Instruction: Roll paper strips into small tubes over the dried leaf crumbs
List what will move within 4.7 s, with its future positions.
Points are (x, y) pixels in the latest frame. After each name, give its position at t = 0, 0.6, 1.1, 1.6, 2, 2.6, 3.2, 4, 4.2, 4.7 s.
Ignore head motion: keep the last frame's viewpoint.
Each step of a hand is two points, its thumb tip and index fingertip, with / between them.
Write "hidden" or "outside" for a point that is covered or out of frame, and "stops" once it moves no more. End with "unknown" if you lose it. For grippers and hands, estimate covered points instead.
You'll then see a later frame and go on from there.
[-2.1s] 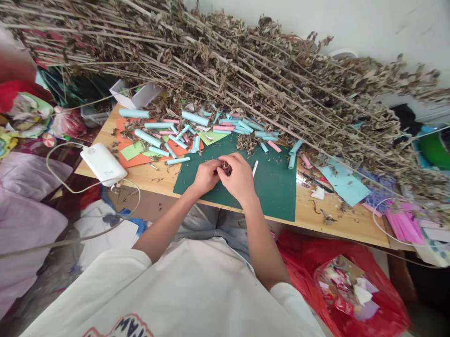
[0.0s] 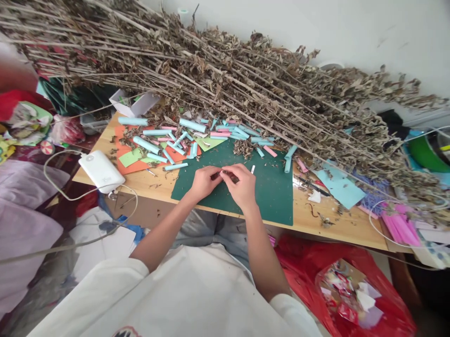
thin white stick: (252, 171) (249, 181) (263, 173) (246, 175) (236, 173) (228, 166) (230, 163) (230, 164) (229, 163) (252, 180)
right hand: (225, 173)/(221, 170) (253, 178)/(251, 178) (262, 181)/(262, 181) (253, 174)/(249, 172) (242, 172)/(238, 172) (230, 165)/(228, 168) (231, 162)/(227, 165) (231, 161)/(228, 166) (230, 161)/(227, 166) (255, 185)/(250, 179)

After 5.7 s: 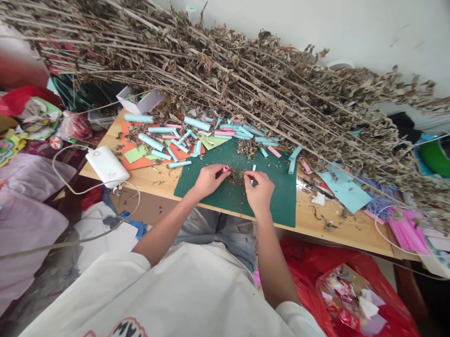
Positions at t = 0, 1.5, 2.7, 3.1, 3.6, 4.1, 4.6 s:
right hand: (247, 176)/(243, 175) (239, 172)/(237, 169) (231, 168)/(228, 166) (234, 172)/(235, 171) (229, 175)/(226, 171) (250, 189)/(254, 182) (257, 187)/(255, 179)

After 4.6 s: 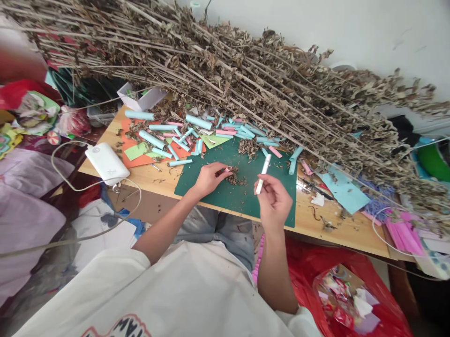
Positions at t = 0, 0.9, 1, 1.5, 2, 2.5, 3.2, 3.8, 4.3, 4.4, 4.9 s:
thin white stick: (264, 173) (239, 169) (236, 167) (234, 162) (235, 162) (236, 163) (235, 163) (261, 180) (250, 167) stops
right hand: (258, 186)/(256, 178) (244, 169)/(239, 168) (239, 164)/(234, 166) (233, 159)/(230, 164) (235, 158)/(230, 163) (236, 160)/(231, 166) (233, 159)/(230, 166) (258, 182)/(255, 178) (242, 185)/(243, 179) (242, 183)/(241, 181) (245, 177)/(244, 174)

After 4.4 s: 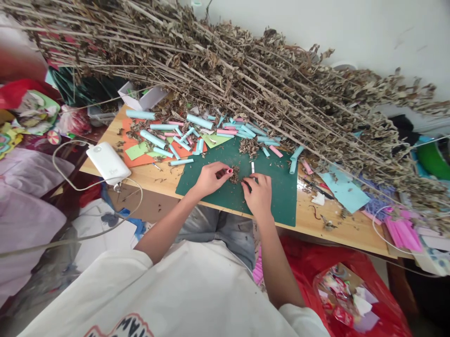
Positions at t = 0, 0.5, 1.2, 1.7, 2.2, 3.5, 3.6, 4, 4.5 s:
right hand: (243, 182)/(242, 181) (247, 176)/(246, 174) (235, 176)/(239, 168) (233, 175)/(231, 166) (237, 177)/(234, 175) (237, 171)/(232, 170) (235, 173)/(231, 171) (228, 173)/(236, 159) (231, 175)/(229, 174)

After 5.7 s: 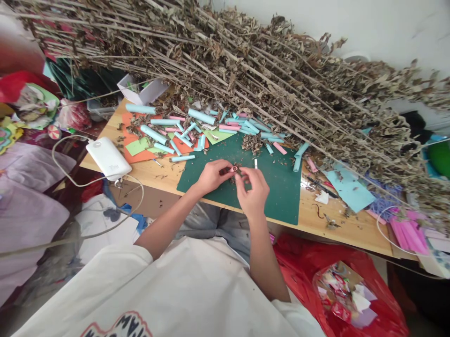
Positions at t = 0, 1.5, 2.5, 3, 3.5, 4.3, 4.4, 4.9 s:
thin white stick: (256, 165) (257, 177) (249, 167) (264, 179) (258, 169) stops
right hand: (241, 175)/(239, 170) (263, 180)/(260, 178) (249, 159)/(246, 163) (260, 186)/(255, 180) (249, 192)/(246, 191) (239, 176)/(235, 172) (238, 176)/(233, 173) (236, 176)/(232, 175)

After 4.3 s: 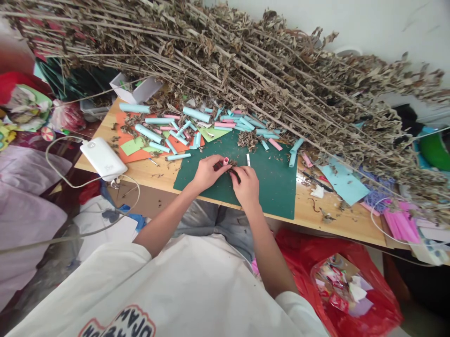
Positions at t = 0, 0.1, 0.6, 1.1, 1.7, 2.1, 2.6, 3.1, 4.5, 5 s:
pink paper tube: (226, 161) (225, 162) (224, 160) (217, 158) (225, 161) (226, 165) (229, 167) (229, 168) (226, 174) (228, 177)
left hand: (231, 165)/(226, 165) (231, 165)/(225, 165) (230, 164)/(224, 166) (221, 154)/(220, 150) (228, 155)/(226, 157) (231, 161)/(229, 163) (235, 163)/(233, 167) (234, 162)/(236, 165) (229, 154)/(228, 161) (232, 151)/(231, 164)
right hand: (235, 173)/(231, 170) (234, 174)/(229, 171) (232, 174)/(229, 173) (232, 174)/(231, 167) (236, 174)/(233, 173) (235, 178)/(232, 173) (235, 181)/(234, 177) (233, 182)/(233, 181) (229, 186)/(227, 184) (232, 186)/(229, 186)

